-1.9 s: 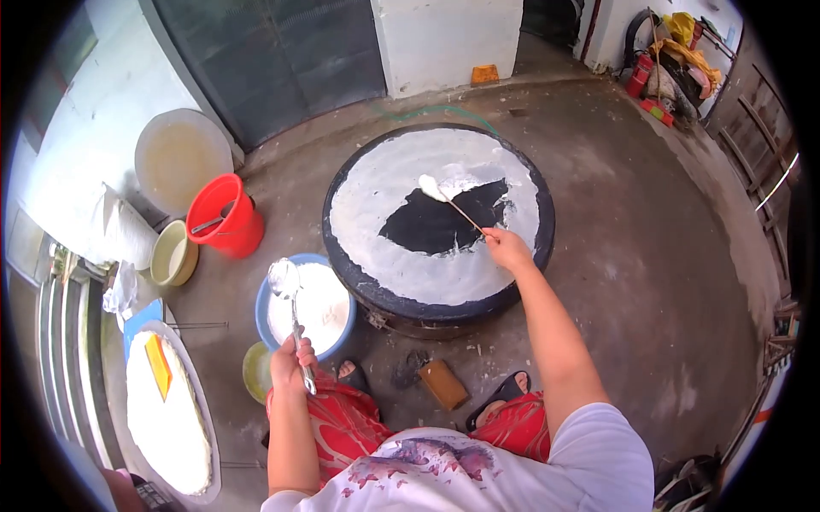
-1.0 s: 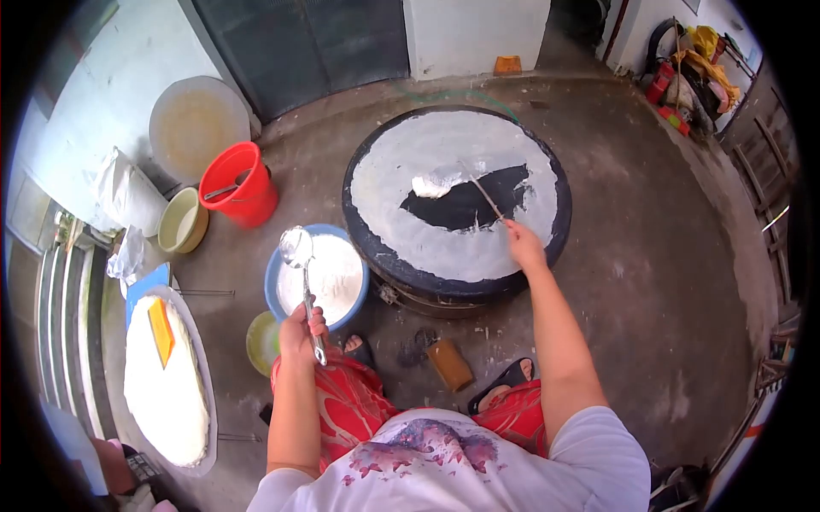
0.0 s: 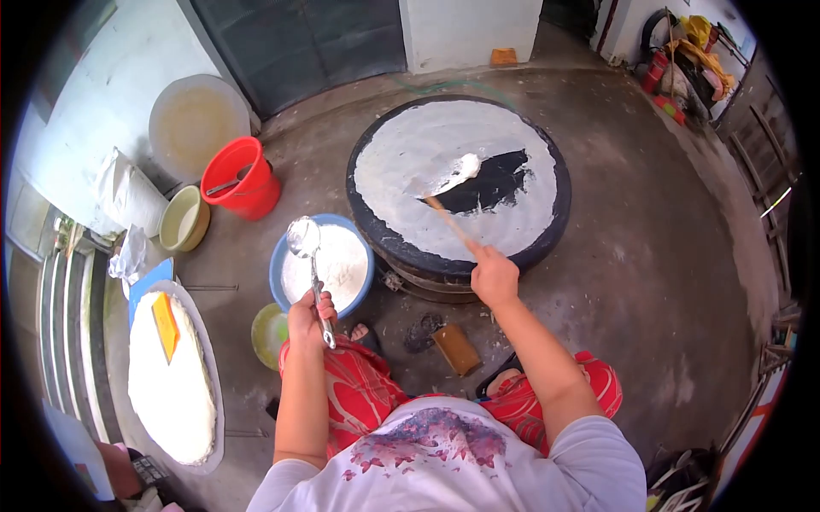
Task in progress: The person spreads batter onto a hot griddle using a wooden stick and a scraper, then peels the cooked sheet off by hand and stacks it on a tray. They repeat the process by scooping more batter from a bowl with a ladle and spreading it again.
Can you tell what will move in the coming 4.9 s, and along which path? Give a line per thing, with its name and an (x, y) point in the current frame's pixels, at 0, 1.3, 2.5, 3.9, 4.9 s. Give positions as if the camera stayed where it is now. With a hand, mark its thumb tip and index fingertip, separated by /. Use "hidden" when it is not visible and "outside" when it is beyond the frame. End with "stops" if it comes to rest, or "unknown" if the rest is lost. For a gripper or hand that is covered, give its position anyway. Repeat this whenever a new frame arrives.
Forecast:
wooden spreading stick: (457, 229) (552, 193) (522, 232) (494, 245) (544, 243)
right hand: (480, 266)/(474, 245) (563, 220)/(561, 211) (528, 248)/(526, 239) (510, 295)/(511, 272) (555, 265)/(552, 256)

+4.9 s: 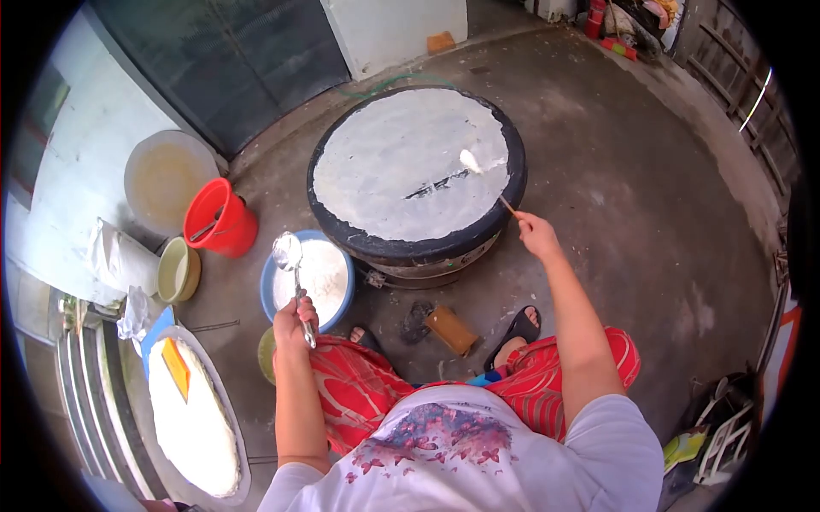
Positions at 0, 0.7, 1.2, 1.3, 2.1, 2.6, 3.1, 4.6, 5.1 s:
wooden spreading stick: (505, 204) (495, 220) (439, 238) (438, 240) (472, 243) (385, 294) (382, 278) (380, 179) (371, 172)
metal ladle: (297, 284) (303, 272) (383, 229) (384, 229) (341, 228) (261, 294) (302, 317) (280, 303) (280, 303)
left hand: (293, 297)/(300, 292) (291, 308)/(307, 288) (373, 280)/(369, 263) (379, 277)/(376, 261) (324, 256)/(347, 241) (251, 308)/(263, 301) (292, 334)/(305, 332) (292, 228)/(304, 224) (286, 227)/(300, 222)
right hand: (521, 222)/(517, 214) (507, 243)/(505, 234) (461, 270)/(459, 258) (461, 270)/(457, 258) (471, 264)/(474, 249) (422, 312)/(418, 301) (422, 319)/(416, 299) (395, 198)/(392, 187) (390, 180)/(386, 174)

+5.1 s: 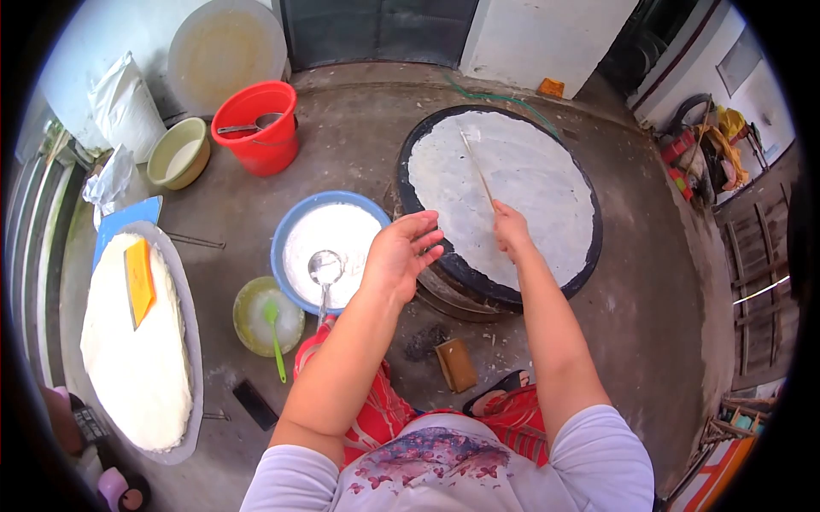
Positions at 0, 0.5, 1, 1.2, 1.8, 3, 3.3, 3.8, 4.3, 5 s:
wooden spreading stick: (486, 189) (465, 212) (577, 259) (579, 259) (575, 259) (583, 268) (596, 289) (575, 280) (576, 283) (579, 277)
right hand: (503, 210)/(497, 200) (505, 251)/(496, 238) (582, 289)/(577, 276) (582, 286)/(579, 274) (577, 276)/(573, 267) (585, 296)/(581, 284) (596, 318)/(594, 304) (576, 310)/(575, 297) (578, 320)/(576, 307) (582, 306)/(579, 293)

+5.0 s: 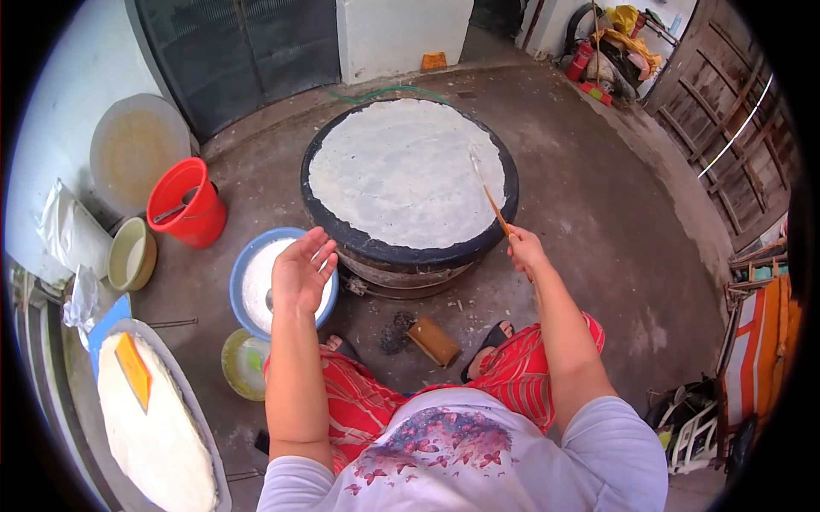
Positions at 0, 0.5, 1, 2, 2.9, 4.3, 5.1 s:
wooden spreading stick: (497, 211) (517, 237) (376, 252) (268, 352) (270, 347) (303, 281) (303, 281)
orange scraper with metal blade: (133, 370) (133, 370) (133, 370) (133, 370) (133, 370) (131, 363) (307, 312)
green plastic brush: (260, 366) (260, 366) (261, 373) (262, 383) (254, 385) (265, 379) (265, 379)
left hand: (308, 238)/(319, 231) (303, 240)/(315, 232) (224, 324)/(221, 315) (272, 400)/(278, 402) (266, 409)/(263, 409) (149, 389)/(144, 385) (281, 347)/(278, 324)
right hand: (512, 236)/(506, 225) (528, 262)/(522, 251) (437, 301)/(426, 274) (288, 344)/(282, 339) (290, 339)/(280, 339) (387, 336)/(386, 327) (341, 294)/(333, 280)

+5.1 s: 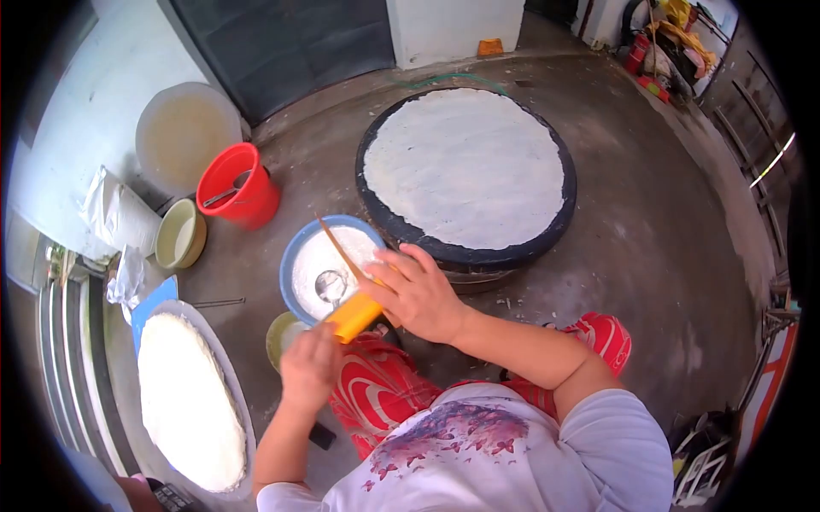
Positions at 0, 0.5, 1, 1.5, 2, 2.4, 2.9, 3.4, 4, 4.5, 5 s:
orange scraper with metal blade: (355, 312) (588, 203) (559, 129) (472, 80) (346, 210) (463, 323) (583, 206) (460, 315) (438, 329) (433, 338) (425, 343)
thin round white batter sheet: (464, 168) (464, 168) (464, 168) (464, 168) (464, 168) (464, 168) (464, 168) (464, 168) (473, 150) (469, 175) (441, 182)
left hand: (327, 345)/(326, 324) (345, 354)/(325, 327) (371, 306)/(353, 283) (359, 292)/(342, 276) (358, 306)/(340, 289) (354, 347)/(337, 325) (356, 350)/(344, 330) (447, 269)/(456, 237) (466, 188)/(466, 184) (449, 246)/(450, 233) (365, 199)/(361, 204)
right hand: (390, 299)/(383, 286) (594, 200)/(604, 194) (567, 124)/(577, 118) (487, 78)/(483, 65) (353, 165)/(335, 168) (477, 292)/(471, 288) (588, 209)/(596, 204) (499, 328)/(500, 310) (493, 339)/(487, 328) (492, 342)/(488, 334) (487, 344)/(482, 335)

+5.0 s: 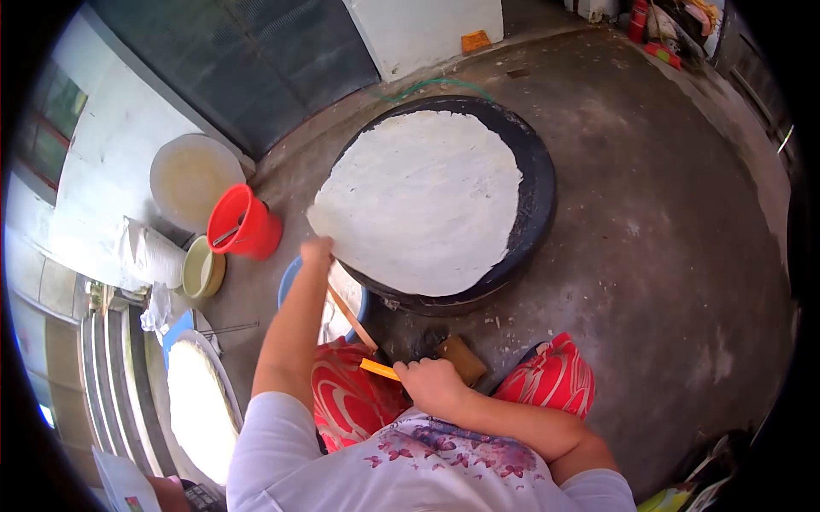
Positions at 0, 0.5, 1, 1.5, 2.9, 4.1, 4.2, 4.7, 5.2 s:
orange scraper with metal blade: (381, 370) (380, 369) (385, 375) (383, 379) (383, 376) (478, 372) (481, 367) (481, 364) (268, 342)
thin round white batter sheet: (418, 201) (323, 154) (431, 199) (432, 209) (432, 209) (424, 214) (421, 220) (420, 251) (231, 246)
left hand: (327, 235)/(326, 239) (347, 28)/(344, 26) (440, 289)/(440, 279) (393, 295)/(390, 267) (373, 296)/(388, 265) (363, 287)/(366, 277) (357, 287)/(360, 278) (298, 303)/(299, 296) (118, 311)/(117, 301)
right hand: (413, 382)/(408, 373) (409, 378)/(407, 371) (414, 385)/(409, 376) (411, 387)/(410, 381) (413, 384)/(410, 380) (483, 333)/(499, 314) (491, 330)/(519, 300) (507, 325)/(507, 304) (254, 285)/(229, 275)

